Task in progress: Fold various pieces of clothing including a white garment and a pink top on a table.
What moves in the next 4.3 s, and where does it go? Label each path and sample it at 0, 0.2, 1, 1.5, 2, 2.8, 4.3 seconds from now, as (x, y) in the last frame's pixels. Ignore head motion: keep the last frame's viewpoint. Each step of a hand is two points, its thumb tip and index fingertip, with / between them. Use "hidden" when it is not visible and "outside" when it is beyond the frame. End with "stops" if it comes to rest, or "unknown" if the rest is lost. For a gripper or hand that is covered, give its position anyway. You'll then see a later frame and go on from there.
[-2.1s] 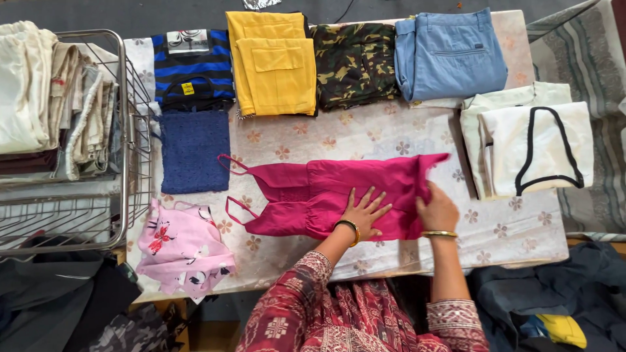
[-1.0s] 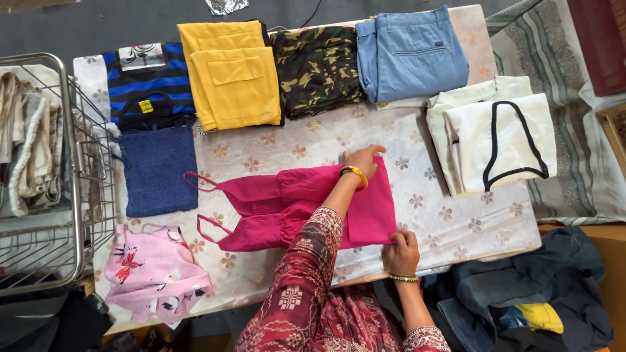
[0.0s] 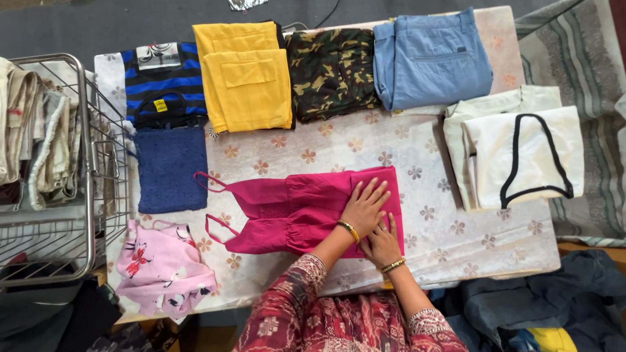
magenta strappy top: (317, 213) (315, 212) (295, 214) (284, 216) (269, 218) (300, 215) (327, 216)
left hand: (381, 211)/(386, 190) (383, 209)/(379, 181) (276, 221)/(292, 207) (262, 226)/(258, 213) (243, 226)/(239, 213) (272, 233)/(267, 222) (297, 231)/(287, 207)
right hand: (360, 238)/(361, 223) (374, 231)/(375, 220) (288, 244)/(289, 215) (316, 241)/(318, 230) (284, 263)/(304, 224) (354, 241)/(351, 235) (360, 229)/(370, 217)

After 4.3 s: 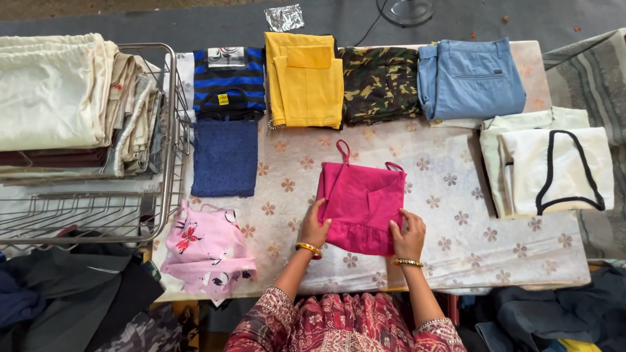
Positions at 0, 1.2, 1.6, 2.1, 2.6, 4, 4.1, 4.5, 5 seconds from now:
left hand: (331, 220)/(323, 197) (329, 201)/(325, 206) (322, 194)/(318, 190) (338, 184)/(345, 167) (338, 189)/(336, 185) (352, 216)/(354, 193) (353, 216)/(355, 193) (365, 203)/(367, 188) (390, 180)/(391, 176)
right hand: (392, 221)/(402, 210) (391, 215)/(391, 216) (398, 206)/(408, 201) (392, 194)/(396, 175) (397, 198)/(398, 194) (357, 216)/(366, 193) (357, 216)/(366, 193) (362, 220)/(371, 199) (355, 232)/(360, 216)

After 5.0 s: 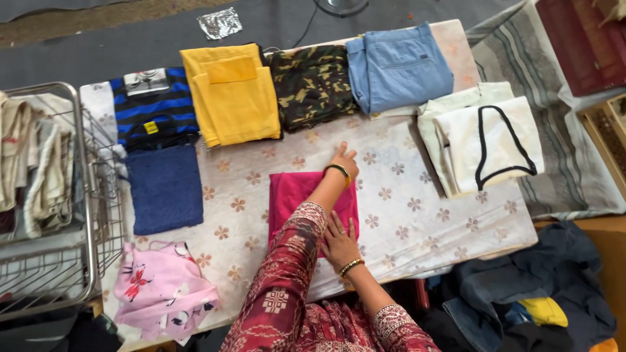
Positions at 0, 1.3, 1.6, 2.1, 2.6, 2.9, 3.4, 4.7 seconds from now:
magenta strappy top: (314, 211) (327, 217) (329, 217) (327, 215) (324, 217) (324, 220) (324, 219) (507, 127)
left hand: (348, 181)/(350, 176) (303, 226)/(286, 200) (288, 212)/(281, 199) (287, 182)/(288, 181) (316, 212)/(314, 197) (318, 225)/(314, 204) (303, 234)/(284, 214) (468, 153)/(459, 135)
right hand: (321, 241)/(324, 223) (352, 227)/(369, 201) (329, 245)/(328, 220) (302, 268)/(291, 244) (328, 230)/(329, 212) (338, 230)/(343, 207) (350, 220)/(367, 201) (542, 127)/(560, 113)

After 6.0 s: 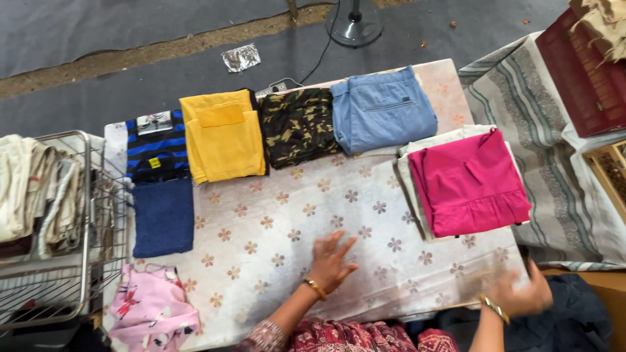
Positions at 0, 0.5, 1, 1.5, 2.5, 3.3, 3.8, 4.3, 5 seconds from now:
magenta strappy top: (468, 183) (468, 183) (455, 172) (458, 175) (363, 237) (336, 256) (289, 273) (275, 276) (281, 271)
white garment with black trim: hidden hidden hidden hidden (406, 217) (374, 241) (323, 257) (309, 255) (319, 247)
left hand: (359, 265)/(355, 238) (311, 284)/(309, 261) (315, 298)/(316, 276) (384, 257)/(388, 246) (342, 247)/(335, 228) (309, 270)/(292, 250) (266, 286)/(259, 269) (252, 289)/(246, 276) (255, 286)/(245, 278)
right hand: (516, 269)/(530, 266) (481, 305)/(500, 307) (446, 213)/(454, 219) (449, 206)/(449, 214) (424, 245)/(419, 235) (369, 255)/(373, 255) (314, 281)/(321, 267) (298, 283)/(306, 267) (308, 281)/(313, 262)

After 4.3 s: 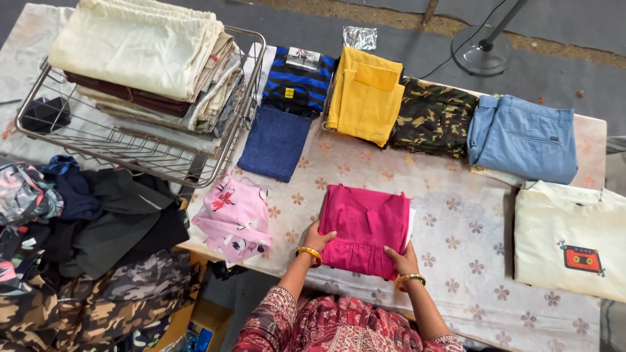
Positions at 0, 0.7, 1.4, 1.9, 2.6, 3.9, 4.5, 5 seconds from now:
white garment with black trim: (411, 225) (417, 224) (424, 225) stops
folded light blue trousers pile: (523, 139) (523, 139) (523, 139) (523, 139) (540, 136) (577, 138) stops
folded camouflage garment: (433, 118) (433, 118) (433, 118) (433, 118) (433, 118) (452, 116) (464, 124) (494, 126)
left hand: (336, 232)/(331, 219) (339, 231)/(327, 221) (377, 225)/(372, 207) (379, 223)/(378, 202) (384, 226)/(382, 206) stops
right hand: (386, 246)/(394, 236) (392, 249)/(398, 236) (483, 219)/(484, 212) (581, 167)/(597, 167) (555, 159)/(559, 159) (469, 125)/(474, 131) (481, 138)/(479, 129) (512, 118)/(507, 100)

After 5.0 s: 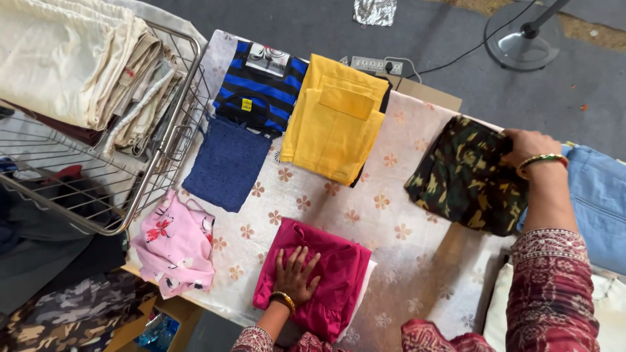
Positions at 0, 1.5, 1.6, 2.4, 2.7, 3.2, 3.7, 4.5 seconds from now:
magenta strappy top: (313, 277) (313, 277) (313, 277) (313, 277) (309, 278) (312, 268) (297, 224) (300, 226)
white garment with black trim: (366, 284) (366, 284) (366, 284) hidden hidden (363, 264) hidden hidden
folded yellow trousers pile: (335, 120) (369, 129) (385, 134) (385, 146) stops
left hand: (318, 275)/(317, 253) (313, 276)/(311, 253) (312, 275)/(310, 253) (297, 280)/(295, 257) (273, 276)/(254, 251) (286, 276)/(270, 249) (261, 188)/(250, 166) (137, 180)/(160, 146)
right hand: (501, 162)/(501, 136) (384, 138)/(394, 134) (400, 144)/(410, 139) (331, 278)/(372, 261) (326, 290)/(351, 285) (318, 298)/(343, 270) (303, 248)/(314, 228) (281, 249)/(279, 230)

